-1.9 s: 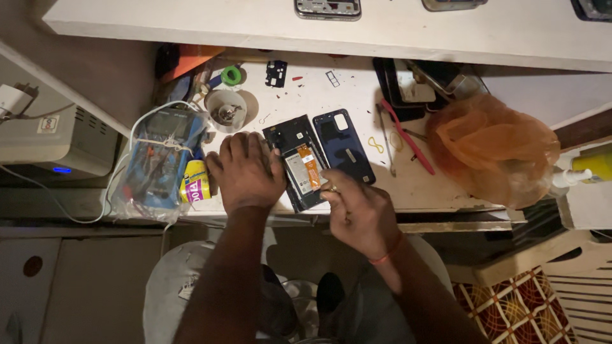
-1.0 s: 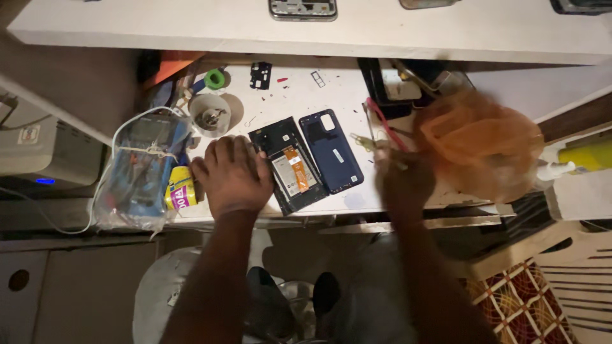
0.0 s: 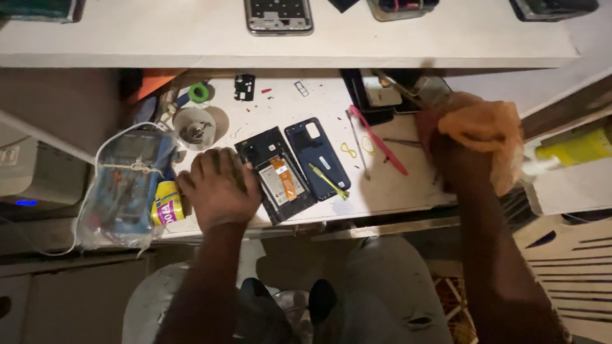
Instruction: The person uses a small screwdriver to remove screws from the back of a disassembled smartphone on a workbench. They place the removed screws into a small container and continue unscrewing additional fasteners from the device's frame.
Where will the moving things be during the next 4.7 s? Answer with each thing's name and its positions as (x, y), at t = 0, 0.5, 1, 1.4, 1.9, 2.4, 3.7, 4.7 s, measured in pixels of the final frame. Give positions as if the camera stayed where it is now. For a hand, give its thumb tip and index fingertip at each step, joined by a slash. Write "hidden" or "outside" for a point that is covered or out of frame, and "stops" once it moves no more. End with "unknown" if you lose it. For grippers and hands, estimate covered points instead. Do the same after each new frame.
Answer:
orange plastic bag: (483, 139) (477, 138) (467, 140) stops
pink toothbrush: (378, 140) (378, 140) (378, 140) (372, 110) (371, 128) (364, 131) hidden hidden
right hand: (455, 118)/(462, 113) (414, 129)/(417, 128) (400, 135)/(404, 138) (377, 123)/(383, 130) (373, 142)/(379, 145) (363, 145)/(376, 148) (326, 89)/(304, 76) (334, 110)/(312, 97)

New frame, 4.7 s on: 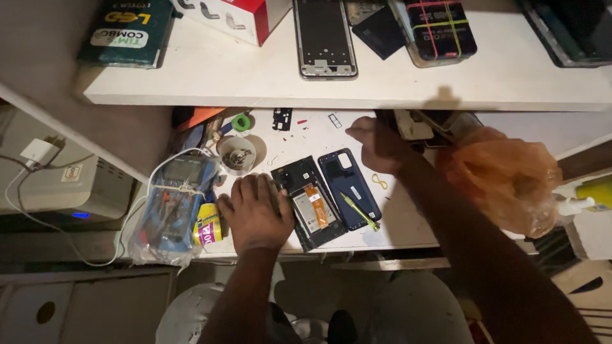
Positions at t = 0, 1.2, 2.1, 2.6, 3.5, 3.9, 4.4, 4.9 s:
right hand: (369, 144)/(348, 131) (379, 150)/(354, 132) (382, 142)/(364, 122) (382, 139)/(369, 131) (377, 135)/(360, 126) (373, 136)/(355, 129) (357, 131)/(356, 131) (359, 125)/(357, 126)

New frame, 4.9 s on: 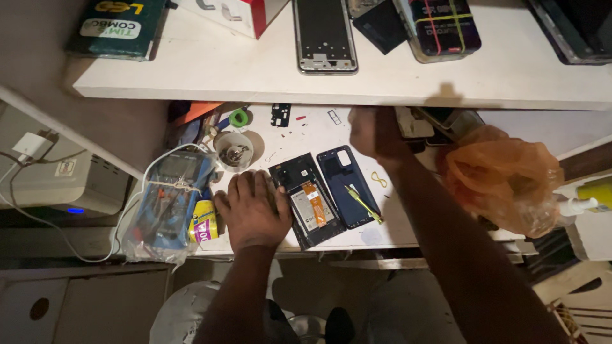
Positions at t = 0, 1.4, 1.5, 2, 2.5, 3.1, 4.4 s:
right hand: (357, 123)/(354, 124) (349, 120)/(344, 110) (350, 132)/(346, 133) (343, 173)/(347, 172) (358, 229)/(354, 225) (354, 227)/(347, 229) (353, 222)/(351, 225)

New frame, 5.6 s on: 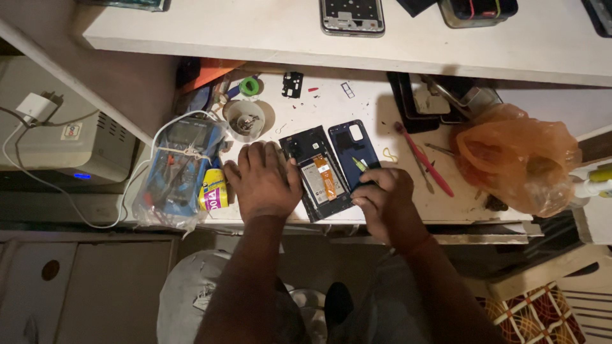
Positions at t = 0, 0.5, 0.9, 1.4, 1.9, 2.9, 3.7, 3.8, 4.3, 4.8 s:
small yellow-green screwdriver: (361, 166) (371, 177) (403, 167) (393, 187) (382, 192) (371, 193) stops
right hand: (357, 202)/(357, 201) (378, 189)/(381, 185) (413, 175)/(420, 170) (400, 187)/(408, 172) (386, 193)/(396, 177) (369, 197)/(375, 172) (365, 193)/(375, 174) (367, 191)/(372, 172) (362, 192)/(369, 164) (362, 194)/(369, 169)

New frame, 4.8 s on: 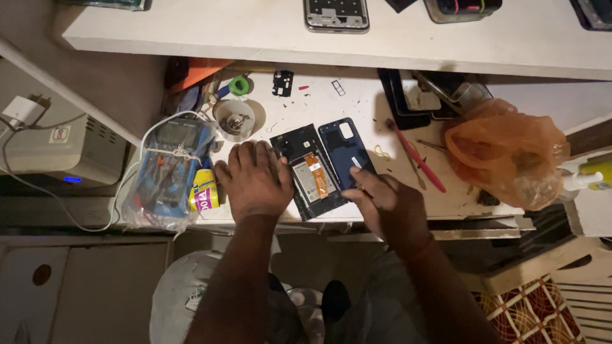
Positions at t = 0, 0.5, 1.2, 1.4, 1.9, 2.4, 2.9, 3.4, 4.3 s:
small yellow-green screwdriver: (356, 191) (357, 190) (351, 190) (351, 189) (353, 189) (414, 128) (365, 100) (383, 85) (364, 85)
right hand: (349, 193)/(355, 168) (349, 196)/(351, 167) (349, 197)/(347, 172) (349, 192)/(349, 171) (348, 192)/(352, 170) (410, 126)/(433, 100) (359, 108)/(365, 108) (374, 84)/(384, 95) (358, 89)/(360, 94)

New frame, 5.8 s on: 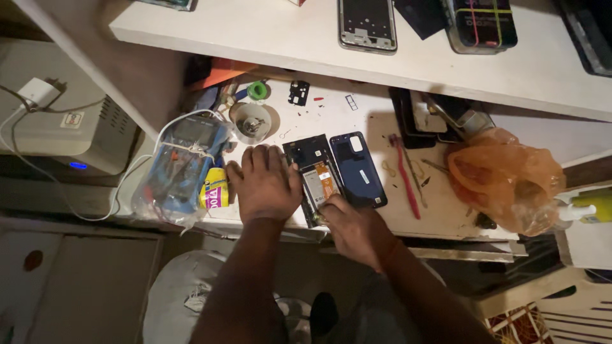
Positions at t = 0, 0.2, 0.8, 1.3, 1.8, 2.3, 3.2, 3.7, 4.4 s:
small yellow-green screwdriver: (322, 216) (320, 215) (325, 205) (323, 207) (337, 208) (378, 188) (368, 198) stops
left hand: (293, 167)/(272, 148) (294, 174)/(270, 148) (302, 191)/(276, 154) (305, 193)/(278, 155) (314, 216)/(297, 161) (319, 219)/(299, 155) (325, 214)/(302, 147) stops
right hand: (332, 224)/(322, 211) (333, 223)/(322, 211) (339, 211)/(324, 201) (341, 206)/(325, 207) (339, 215)/(332, 207) (387, 187)/(375, 186) (363, 197)/(375, 173) (359, 201)/(370, 176) (362, 197)/(373, 174)

